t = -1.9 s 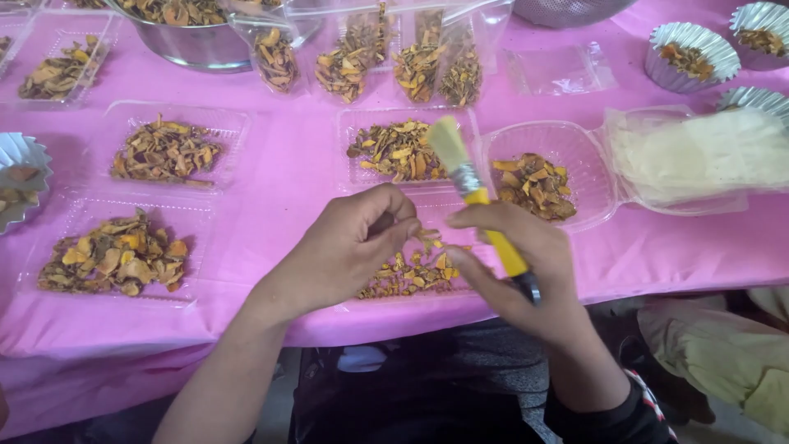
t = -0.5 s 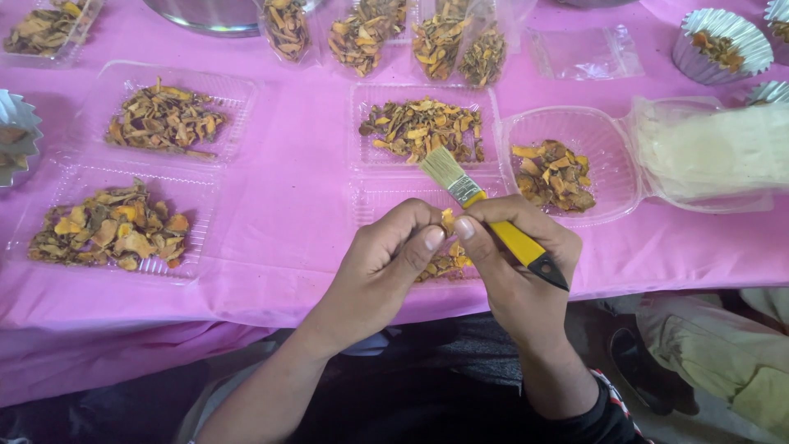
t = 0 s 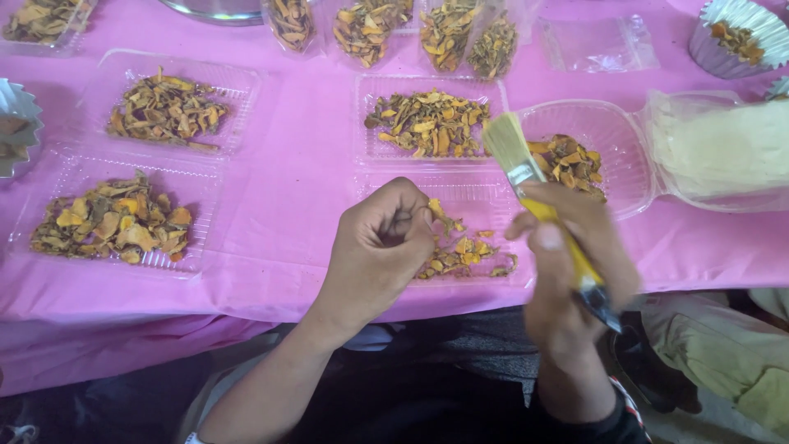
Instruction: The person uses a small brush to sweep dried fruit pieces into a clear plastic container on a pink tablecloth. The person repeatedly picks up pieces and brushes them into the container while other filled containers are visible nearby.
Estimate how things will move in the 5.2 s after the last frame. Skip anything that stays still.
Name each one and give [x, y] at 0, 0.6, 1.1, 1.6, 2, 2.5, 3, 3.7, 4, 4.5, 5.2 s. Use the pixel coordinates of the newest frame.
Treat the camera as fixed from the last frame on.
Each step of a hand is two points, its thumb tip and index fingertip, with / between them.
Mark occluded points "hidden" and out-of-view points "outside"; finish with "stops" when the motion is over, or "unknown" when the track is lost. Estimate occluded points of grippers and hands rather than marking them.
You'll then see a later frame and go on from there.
yellow-handled paintbrush: [546, 217] [496, 289] [501, 274] [489, 216] [510, 205] [572, 221] [520, 252] [512, 255] [517, 261] [532, 189] [631, 137]
dried yellow-orange slice: [435, 207] [428, 195] [424, 202] [443, 212] [461, 221] [436, 188] [429, 193] [420, 200] [421, 199] [435, 201] [570, 155]
left hand: [433, 216]/[424, 238] [424, 220]/[407, 232] [417, 219]/[400, 231] [437, 235]/[425, 253] [453, 233]/[457, 248] [426, 203]/[409, 232] [437, 216]/[434, 235] [420, 215]/[405, 237] [419, 213]/[391, 239] [423, 214]/[399, 240] [422, 215]/[418, 236]
right hand: [547, 223]/[536, 196] [499, 295]/[483, 279] [508, 299]/[491, 272] [446, 246]/[437, 221] [465, 227]/[466, 222] [575, 223]/[558, 182] [564, 251]/[512, 234] [544, 278]/[507, 258] [545, 284]/[511, 272] [506, 222]/[480, 201] [578, 153]/[571, 150]

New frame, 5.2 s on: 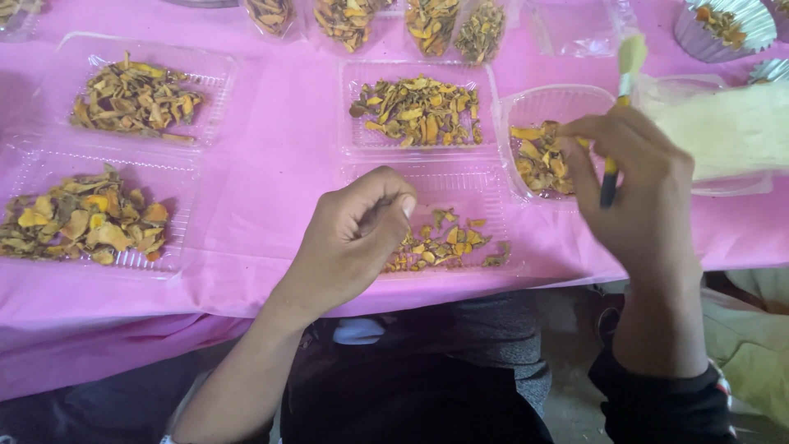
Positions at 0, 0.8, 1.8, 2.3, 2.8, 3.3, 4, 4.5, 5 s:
yellow-handled paintbrush: [620, 120] [493, 196] [454, 197] [481, 200] [502, 222] [492, 270] [465, 281] [456, 194] [476, 200]
thin dried yellow-brown slice: hidden [451, 232] [411, 229] [415, 198] [394, 195] [396, 198] [402, 202] [406, 206] [431, 216]
left hand: [409, 204]/[406, 227] [411, 205]/[408, 231] [401, 208]/[403, 223] [415, 207]/[409, 218] [388, 209]/[369, 218] [389, 209]/[366, 216] [389, 215]/[371, 217] [407, 219]/[388, 233] [424, 221]/[422, 236]
right hand: [567, 137]/[560, 134] [460, 235]/[460, 230] [417, 236]/[420, 238] [428, 204]/[435, 211] [549, 220]/[500, 185] [530, 288]/[502, 244] [492, 332]/[461, 270] [414, 213]/[407, 193] [441, 229]/[439, 224]

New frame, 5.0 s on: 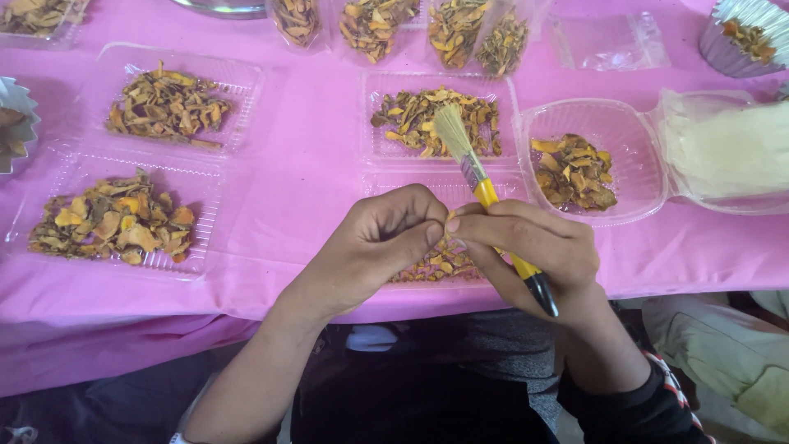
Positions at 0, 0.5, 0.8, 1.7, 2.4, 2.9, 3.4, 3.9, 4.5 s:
yellow-handled paintbrush: [494, 207] [482, 197] [543, 255] [548, 262] [637, 138] [714, 363] [523, 221] stops
thin dried yellow-brown slice: [449, 222] [434, 226] [427, 206] [423, 203] [587, 151] hidden hidden hidden hidden
left hand: [442, 227]/[440, 242] [432, 235]/[422, 245] [420, 230]/[405, 232] [418, 219]/[406, 230] [430, 225]/[428, 237] [422, 217]/[418, 227] [422, 229]/[419, 242] [423, 227]/[419, 241] [412, 221]/[414, 223]
right hand: [458, 235]/[456, 230] [450, 245]/[444, 230] [602, 278]/[541, 227] [562, 276]/[521, 251] [593, 153]/[598, 151] [642, 425]/[636, 411] [517, 273]/[464, 270] [478, 252]/[475, 248] [477, 259]/[481, 259]

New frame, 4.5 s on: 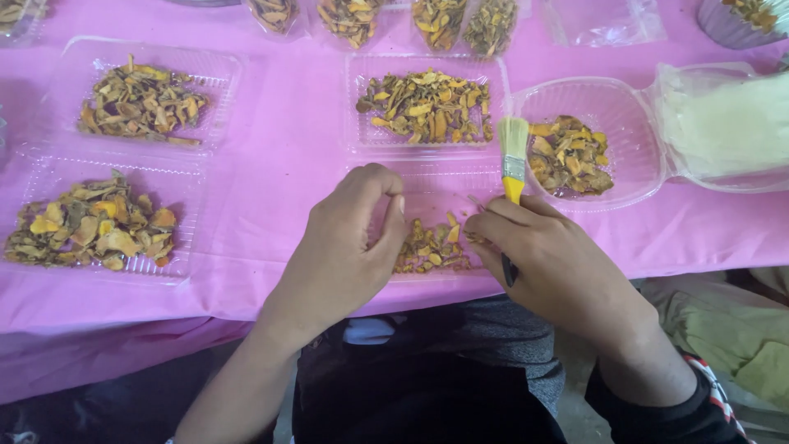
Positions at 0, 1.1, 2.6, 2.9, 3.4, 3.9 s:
yellow-handled paintbrush: [513, 197] [500, 199] [491, 294] [473, 196] [465, 197] [496, 281]
small dried yellow-brown slice: [472, 236] [444, 220] [411, 207] [418, 210] [432, 212] [411, 197]
left hand: [399, 206]/[402, 208] [440, 231]/[424, 243] [413, 218]/[401, 231] [414, 217]/[405, 236] [424, 222]/[420, 234] [412, 214]/[405, 234]
right hand: [469, 243]/[474, 243] [449, 232]/[442, 223] [544, 339]/[490, 296] [465, 237]/[443, 214] [436, 221]/[435, 212] [512, 297]/[491, 260]

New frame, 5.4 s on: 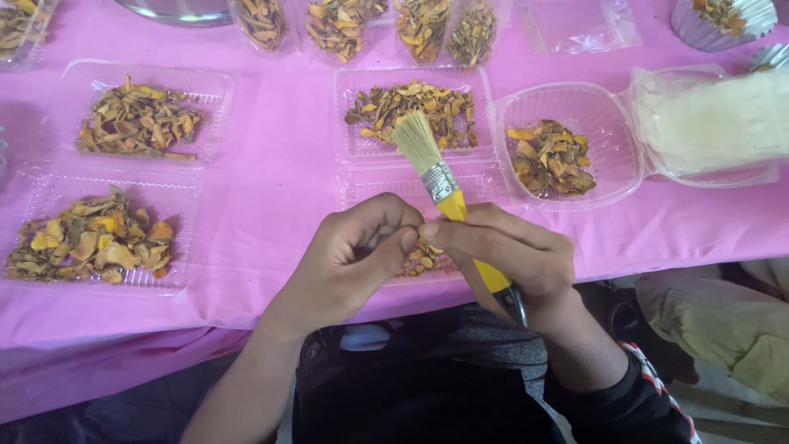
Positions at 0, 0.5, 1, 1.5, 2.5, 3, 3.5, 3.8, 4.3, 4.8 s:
yellow-handled paintbrush: [457, 216] [480, 217] [491, 281] [509, 288] [596, 126] [480, 192] [495, 188] [498, 202] [490, 211] [539, 265]
small dried yellow-brown slice: [423, 229] [416, 230] [411, 222] [407, 214] [566, 143] hidden hidden hidden hidden hidden
small dried orange slice: hidden hidden hidden hidden hidden hidden [448, 224] [440, 214] [431, 220] [406, 206]
left hand: [415, 234]/[418, 251] [414, 235]/[404, 249] [404, 217]/[397, 233] [402, 222]/[403, 235] [366, 217]/[371, 215] [374, 224]/[376, 225] [396, 231]/[401, 226] [434, 233]/[440, 236] [421, 233]/[409, 242] [405, 214]/[392, 228]
right hand: [437, 244]/[429, 230] [461, 259]/[452, 238] [521, 339]/[483, 273] [511, 284]/[485, 275] [574, 137]/[576, 141] [458, 238]/[445, 231] [454, 228]/[459, 226] [445, 222]/[450, 213] [445, 223]/[449, 228] [545, 279]/[519, 281]

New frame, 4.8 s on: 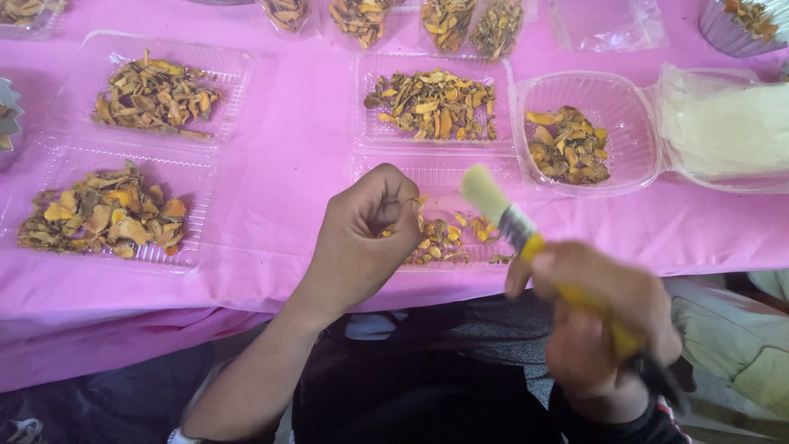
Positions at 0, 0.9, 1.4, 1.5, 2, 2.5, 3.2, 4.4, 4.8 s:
yellow-handled paintbrush: [552, 268] [504, 311] [484, 307] [495, 313] [454, 219] [476, 220] [493, 292] [526, 185] [653, 125]
small dried orange slice: [420, 201] [420, 213] [415, 207] [417, 212] [427, 220] [443, 225] [428, 196] [442, 194] [558, 135]
left hand: [418, 209]/[405, 222] [417, 220]/[408, 231] [412, 223]/[407, 232] [413, 221]/[405, 234] [429, 231]/[421, 246] [435, 240]/[437, 245] [417, 230]/[412, 227] [433, 213]/[427, 220] [423, 205]/[418, 206]
right hand: [557, 282]/[531, 282] [523, 340]/[490, 311] [512, 358]/[473, 310] [510, 352]/[477, 314] [426, 231]/[434, 229] [447, 234]/[452, 218] [499, 289]/[489, 270] [448, 216]/[457, 182] [563, 133]/[561, 139]

